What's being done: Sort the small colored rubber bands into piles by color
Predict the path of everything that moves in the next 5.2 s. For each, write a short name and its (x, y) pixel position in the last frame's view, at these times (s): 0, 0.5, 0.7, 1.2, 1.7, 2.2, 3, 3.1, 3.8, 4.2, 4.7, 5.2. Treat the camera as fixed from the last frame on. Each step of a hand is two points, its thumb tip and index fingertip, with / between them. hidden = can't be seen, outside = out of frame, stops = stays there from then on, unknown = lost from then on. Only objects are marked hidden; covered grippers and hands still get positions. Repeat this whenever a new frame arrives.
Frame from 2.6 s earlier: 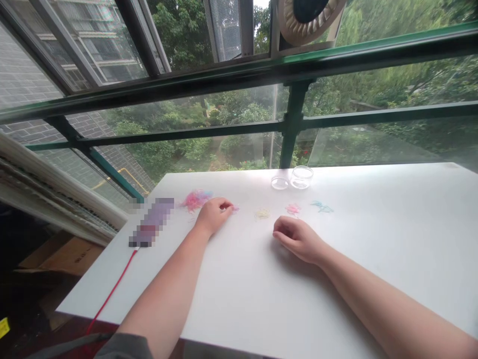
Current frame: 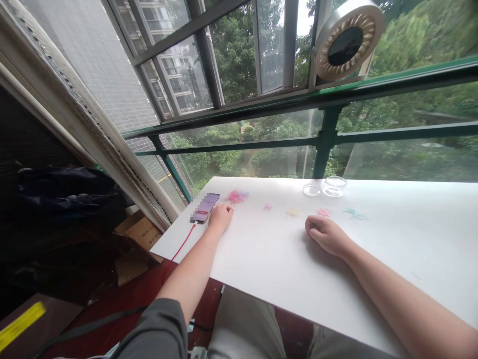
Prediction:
small purple rubber band: hidden (287, 202) (301, 220) (302, 222) (303, 225) (304, 226) (301, 216) (303, 220) (302, 228) (301, 229) (293, 220) (300, 230)
left hand: (232, 210)/(233, 212) (286, 201)/(284, 205) (300, 218)/(298, 222) (300, 227)/(300, 223) (298, 227)/(299, 228) (300, 227)/(299, 229) (288, 212)/(285, 215) (293, 219)/(292, 221) (300, 229)/(296, 230) (298, 228)/(294, 229) (283, 211)/(280, 213) (295, 232)/(294, 232)
right hand: (313, 233)/(311, 235) (309, 228)/(306, 223) (306, 224)/(305, 217) (305, 226)/(307, 227) (305, 228)/(307, 229) (307, 228)/(309, 231) (317, 220)/(319, 222) (313, 223)/(316, 226) (305, 231)/(308, 232) stops

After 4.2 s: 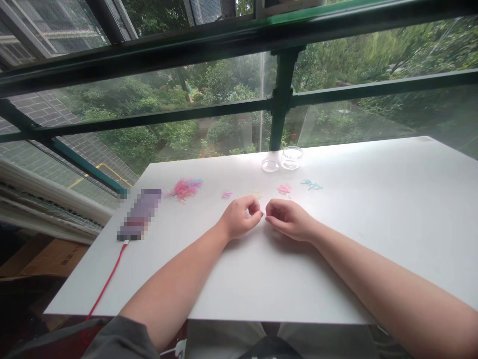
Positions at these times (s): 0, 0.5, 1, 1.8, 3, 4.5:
small purple rubber band: (264, 215) (255, 207) (264, 217) (262, 210) (229, 195) hidden
left hand: (261, 214)/(257, 216) (244, 197)/(240, 200) (259, 220)/(257, 221) (251, 213)/(250, 214) (229, 198)/(229, 198) (226, 198)/(227, 192)
right hand: (269, 221)/(273, 221) (271, 218)/(274, 220) (268, 219)/(272, 221) (274, 212)/(276, 214) (271, 214)/(273, 217) (271, 215)/(272, 217)

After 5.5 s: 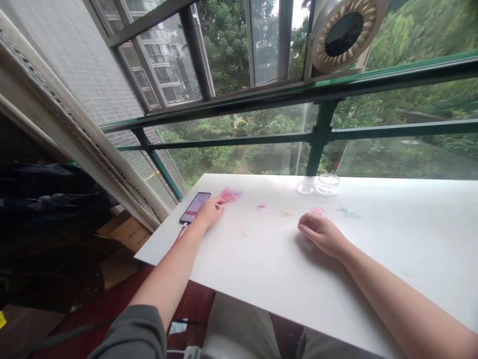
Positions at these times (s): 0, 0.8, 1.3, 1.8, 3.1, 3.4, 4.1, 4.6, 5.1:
small purple rubber band: (245, 233) (245, 233) (253, 231) (294, 225) (296, 227) (296, 226) (296, 228) (295, 227) (297, 223)
left hand: (223, 209)/(225, 204) (238, 235)/(244, 228) (252, 230)/(251, 233) (297, 226)/(291, 229) (294, 226)/(292, 227) (292, 222)/(289, 225) (294, 227)/(293, 229) (293, 225)/(291, 230) (293, 222)/(293, 224)

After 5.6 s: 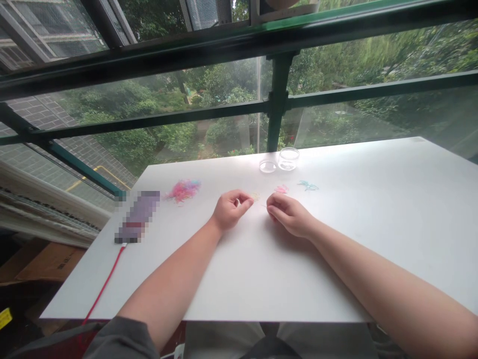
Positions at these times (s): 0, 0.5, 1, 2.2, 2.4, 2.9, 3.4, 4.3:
small purple rubber band: (261, 204) (263, 212) (263, 208) (224, 196) (224, 196) hidden hidden hidden
left hand: (252, 201)/(251, 204) (259, 212)/(259, 213) (256, 208)/(256, 210) (221, 195)/(223, 195) (221, 196)/(223, 194) (216, 194)/(221, 189) (223, 199)/(225, 191) (177, 206)/(178, 199)

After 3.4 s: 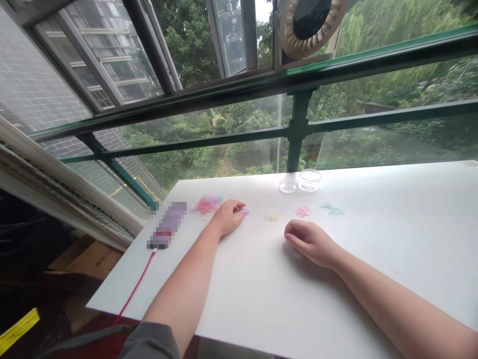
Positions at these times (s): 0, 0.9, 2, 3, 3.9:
small pinkish-purple rubber band: hidden hidden (209, 214) (245, 211) (281, 228)
left hand: (243, 214)/(245, 207) (200, 217)/(201, 211) (208, 221)/(209, 216) (245, 212)/(242, 217) (278, 230)/(276, 234)
right hand: (288, 235)/(290, 240) (286, 235)/(288, 239) (285, 235)/(287, 239) (284, 239)/(283, 240) (285, 232)/(284, 230)

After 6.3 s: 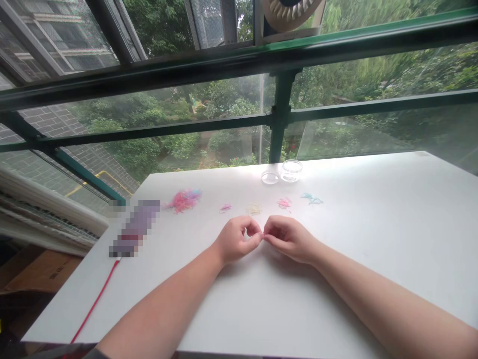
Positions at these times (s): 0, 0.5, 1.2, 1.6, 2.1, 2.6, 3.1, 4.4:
left hand: (261, 237)/(259, 238) (263, 240)/(261, 238) (257, 236)/(257, 237) (250, 235)/(249, 236) (255, 243)/(253, 243) (260, 242)/(263, 232) (258, 234)/(258, 233) (246, 228)/(247, 230)
right hand: (267, 238)/(270, 240) (268, 237)/(270, 238) (269, 235)/(270, 237) (276, 228)/(277, 230) (270, 239)/(272, 241) (267, 236)/(270, 239) (266, 233)/(268, 238) (275, 231)/(276, 233)

